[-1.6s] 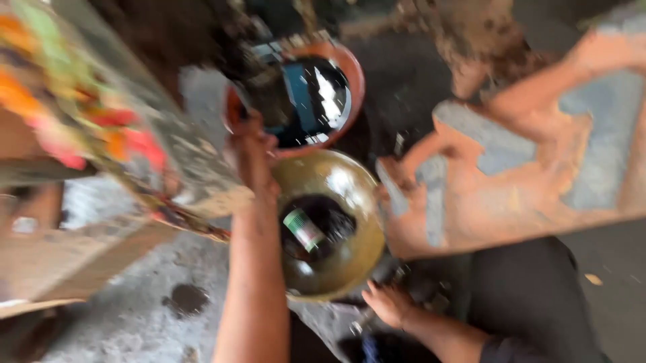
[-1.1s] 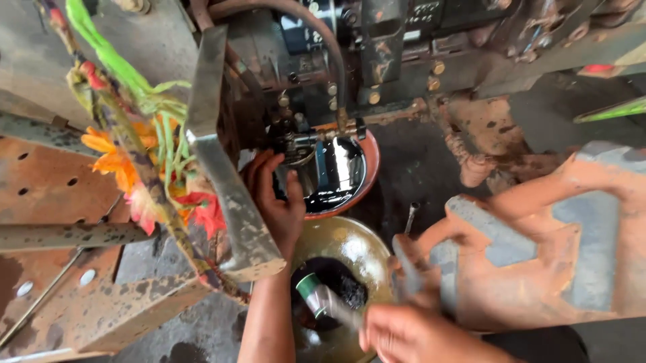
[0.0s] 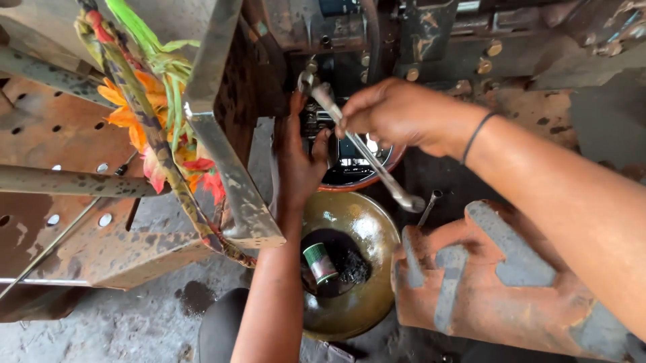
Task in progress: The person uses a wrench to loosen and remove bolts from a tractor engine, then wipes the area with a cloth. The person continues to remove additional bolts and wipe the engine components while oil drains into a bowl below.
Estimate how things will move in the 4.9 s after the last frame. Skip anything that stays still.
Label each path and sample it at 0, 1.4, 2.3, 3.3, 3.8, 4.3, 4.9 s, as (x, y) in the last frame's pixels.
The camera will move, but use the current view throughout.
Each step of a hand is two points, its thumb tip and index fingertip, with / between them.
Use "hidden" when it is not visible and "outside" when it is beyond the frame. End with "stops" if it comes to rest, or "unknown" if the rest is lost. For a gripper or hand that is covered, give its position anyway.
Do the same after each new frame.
steel combination wrench: (359, 144) (362, 158) (368, 147) (384, 118) (374, 148) (360, 152) (386, 118)
left hand: (324, 132)/(296, 90) (317, 113)/(314, 93) (317, 108)/(312, 91) (316, 107)/(310, 97) (320, 107)/(315, 90) (317, 107)/(312, 90) (316, 111)/(310, 100)
right hand: (347, 129)/(340, 136) (374, 169)/(362, 162) (364, 144)/(361, 148) (380, 133)/(371, 138) (375, 152)/(363, 147) (365, 156)/(358, 152) (379, 130)/(379, 136)

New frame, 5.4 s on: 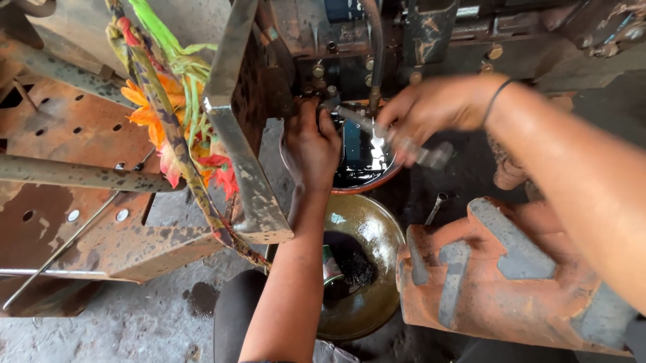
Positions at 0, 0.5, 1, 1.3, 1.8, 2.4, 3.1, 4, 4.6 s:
steel combination wrench: (386, 134) (368, 162) (350, 160) (376, 150) (354, 157) (391, 113) (371, 144) (390, 120) (356, 152)
right hand: (377, 148)/(374, 150) (373, 164)/(364, 161) (362, 170)/(358, 169) (372, 157)/(369, 156) (370, 173)/(368, 169) (390, 137)/(380, 135) (378, 149)/(373, 149) (392, 135)/(378, 131) (370, 157)/(369, 158)

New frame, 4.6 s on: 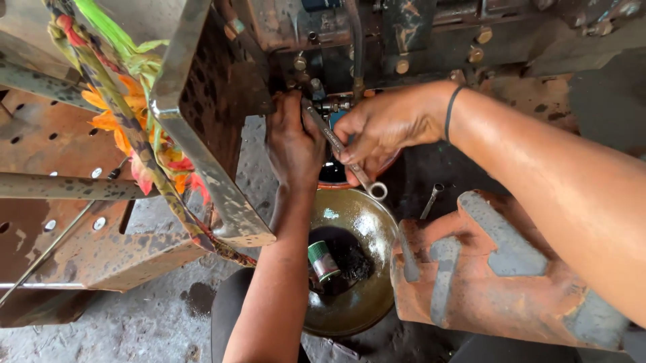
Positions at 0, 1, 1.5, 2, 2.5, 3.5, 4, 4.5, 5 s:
steel combination wrench: (340, 149) (374, 109) (374, 100) (366, 132) (370, 110) (364, 137) stops
right hand: (354, 154)/(354, 155) (376, 123)/(369, 123) (386, 108)/(382, 114) (372, 137)/(376, 142) (356, 145)/(397, 141) (374, 84)/(384, 110) (378, 88)/(377, 97) (390, 92)/(382, 94) (390, 92)/(385, 98)

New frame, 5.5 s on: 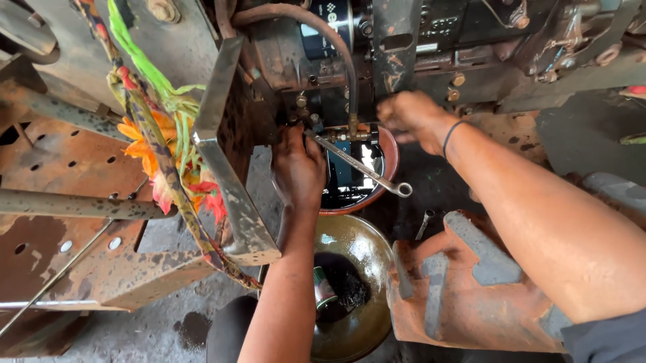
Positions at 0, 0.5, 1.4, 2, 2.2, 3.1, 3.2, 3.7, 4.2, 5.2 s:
steel combination wrench: (357, 164) (357, 164) (357, 164) (357, 164) (357, 164) (357, 164) (357, 164) (337, 172) (367, 132) (360, 150)
right hand: (382, 118)/(377, 122) (385, 131)/(371, 117) (383, 138)/(373, 122) (381, 131)/(379, 141) (391, 132)/(379, 116) (367, 129)/(384, 152) (357, 139)/(378, 163) (321, 200)/(337, 200) (381, 147)/(384, 134) (379, 175)/(381, 161)

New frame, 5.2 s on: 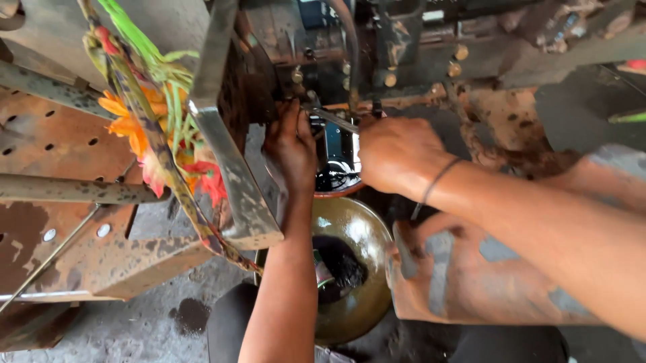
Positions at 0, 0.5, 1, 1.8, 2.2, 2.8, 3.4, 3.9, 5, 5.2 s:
steel combination wrench: (359, 130) (360, 138) (338, 145) (360, 144) (335, 160) (363, 127) (363, 112) (368, 119) (366, 135) (375, 118)
left hand: (302, 112)/(295, 99) (304, 120)/(295, 107) (298, 120)/(292, 98) (304, 121)/(298, 105) (299, 125)/(297, 103) (308, 116)/(303, 109) (306, 106)/(301, 94) (302, 111)/(296, 99) (308, 110)/(301, 92) (301, 111)/(296, 95)
right hand: (379, 156)/(380, 142) (341, 144)/(366, 161) (322, 177)/(345, 176) (341, 163)/(359, 169) (313, 175)/(337, 190) (346, 135)/(378, 139) (350, 118)/(373, 130) (356, 127)/(383, 133) (367, 146)/(373, 150) (372, 130)/(394, 135)

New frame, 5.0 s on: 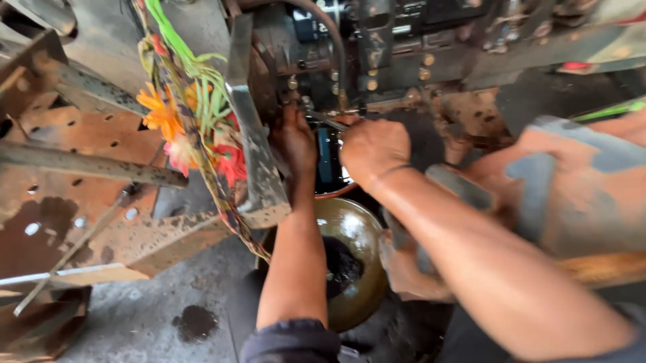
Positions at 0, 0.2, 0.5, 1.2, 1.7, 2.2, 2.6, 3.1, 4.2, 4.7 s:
steel combination wrench: (351, 131) (357, 117) (349, 102) (358, 101) (359, 120) (356, 105) (362, 107) (355, 124) (354, 101) (357, 104)
left hand: (299, 113)/(292, 98) (294, 113)/(289, 100) (293, 114)/(287, 107) (296, 111)/(291, 103) (295, 114)/(288, 103) (295, 112)/(292, 114) (298, 111)/(293, 112) (297, 110)/(290, 102) (297, 109)/(293, 111) (297, 111)/(293, 111)
right hand: (353, 140)/(358, 144) (356, 126)/(375, 131) (359, 108)/(368, 101) (357, 111)/(375, 107) (358, 127)/(375, 134) (354, 108)/(373, 109) (351, 110)/(377, 113) (365, 138)/(369, 147) (357, 107)/(376, 104) (361, 108)/(379, 107)

